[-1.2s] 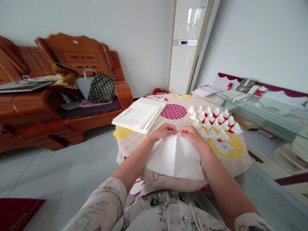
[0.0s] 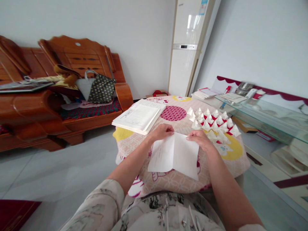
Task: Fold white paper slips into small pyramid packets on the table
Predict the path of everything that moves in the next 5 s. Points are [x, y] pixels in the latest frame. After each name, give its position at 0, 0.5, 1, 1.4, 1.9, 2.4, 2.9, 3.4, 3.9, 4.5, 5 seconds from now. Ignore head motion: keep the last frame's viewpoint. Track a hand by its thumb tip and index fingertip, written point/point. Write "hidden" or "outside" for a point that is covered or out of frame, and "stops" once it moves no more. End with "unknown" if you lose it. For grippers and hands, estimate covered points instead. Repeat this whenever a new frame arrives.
white paper slip: [175, 154] [181, 155] [182, 154] [182, 154] [182, 154] [183, 154] [183, 154] stops
left hand: [172, 134]/[172, 135] [177, 150]/[177, 140] [176, 149]/[176, 139] [176, 149]/[175, 139] [175, 148]/[176, 139] [175, 147]/[175, 138] stops
right hand: [187, 138]/[189, 140] [192, 138]/[193, 138] [198, 138]/[199, 145] [197, 140]/[198, 146] [198, 140]/[198, 146] [199, 141]/[198, 145] [199, 143]/[199, 149] [199, 143]/[199, 148] [200, 144]/[199, 149] [199, 148]/[200, 155] [199, 148]/[201, 156]

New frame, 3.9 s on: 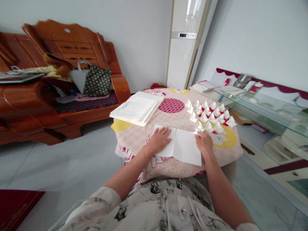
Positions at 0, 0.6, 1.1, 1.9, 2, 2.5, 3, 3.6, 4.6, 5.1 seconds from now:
white paper slip: [181, 145] [182, 145] [183, 145] [184, 145] [184, 145] [185, 145] [186, 145] [187, 146] [188, 146] [191, 147]
right hand: [196, 135]/[196, 139] [196, 138]/[197, 144] [196, 138]/[197, 145] [195, 143]/[201, 151] [195, 145]/[201, 153] [197, 147]/[201, 153] [197, 151]/[202, 156] [197, 153]/[203, 158] [199, 156]/[205, 160] [200, 156]/[205, 160]

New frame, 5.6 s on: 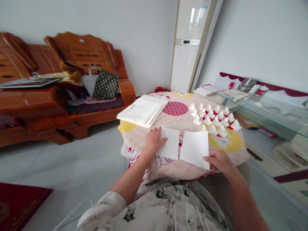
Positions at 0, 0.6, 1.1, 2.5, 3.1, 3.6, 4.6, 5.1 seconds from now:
white paper slip: [195, 148] [195, 149] [194, 148] [180, 123] [177, 134] stops
white printed paper slip: [168, 143] [163, 134] [146, 112] [150, 116] stops
left hand: [165, 138]/[160, 128] [157, 127]/[158, 124] [139, 109]/[144, 106] [172, 128]/[178, 125] [169, 135]/[168, 138] [167, 135]/[165, 123] [165, 134]/[163, 122] [165, 133]/[163, 122]
right hand: [203, 158]/[209, 162] [203, 157]/[208, 162] [203, 157]/[208, 162] [192, 129]/[189, 128] [186, 137]/[190, 142] [185, 136]/[189, 140] stops

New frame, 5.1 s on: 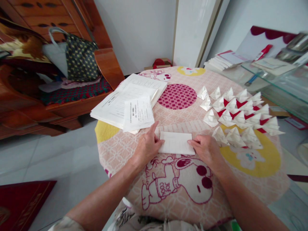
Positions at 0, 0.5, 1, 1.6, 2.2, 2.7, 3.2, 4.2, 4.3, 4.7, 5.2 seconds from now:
left hand: [161, 140]/[158, 122] [161, 141]/[158, 122] [161, 140]/[158, 122] [161, 141]/[161, 125] [164, 150]/[179, 151] [167, 155]/[178, 154] [169, 154]/[178, 154] [168, 154]/[177, 152] [168, 153]/[177, 152] [169, 154]/[177, 153] [166, 156]/[174, 155]
right hand: [190, 140]/[197, 149] [190, 140]/[196, 149] [190, 140]/[197, 149] [190, 140]/[197, 149] [189, 139]/[195, 146] [190, 137]/[190, 140] [182, 145]/[178, 149] [200, 155]/[202, 158] [193, 152]/[192, 153] [199, 149]/[195, 150] [186, 153]/[178, 152]

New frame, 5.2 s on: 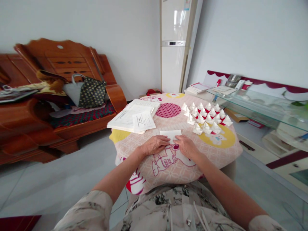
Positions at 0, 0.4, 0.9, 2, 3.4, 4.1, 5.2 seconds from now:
left hand: [165, 146]/[171, 146] [157, 146]/[161, 147] [171, 143]/[170, 145] [168, 135]/[166, 138] [165, 138]/[163, 143] [164, 137]/[164, 140] [164, 139]/[164, 139]
right hand: [179, 144]/[174, 146] [179, 145]/[173, 146] [177, 143]/[174, 144] [181, 139]/[179, 141] [180, 138]/[178, 138] [178, 137]/[175, 138] [178, 137]/[175, 137]

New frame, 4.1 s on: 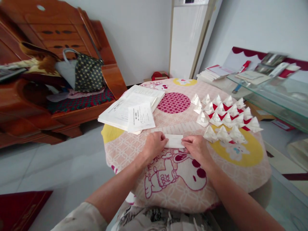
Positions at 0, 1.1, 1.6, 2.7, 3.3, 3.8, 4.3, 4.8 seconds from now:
left hand: [165, 139]/[165, 143] [166, 142]/[164, 142] [165, 142]/[165, 142] [164, 140]/[171, 138] [169, 143]/[179, 142] stops
right hand: [183, 142]/[179, 142] [183, 142]/[180, 140] [183, 142]/[180, 139] [183, 142]/[180, 139] [184, 141]/[182, 136] [185, 140]/[184, 133] [179, 143]/[180, 143] [182, 146]/[183, 146]

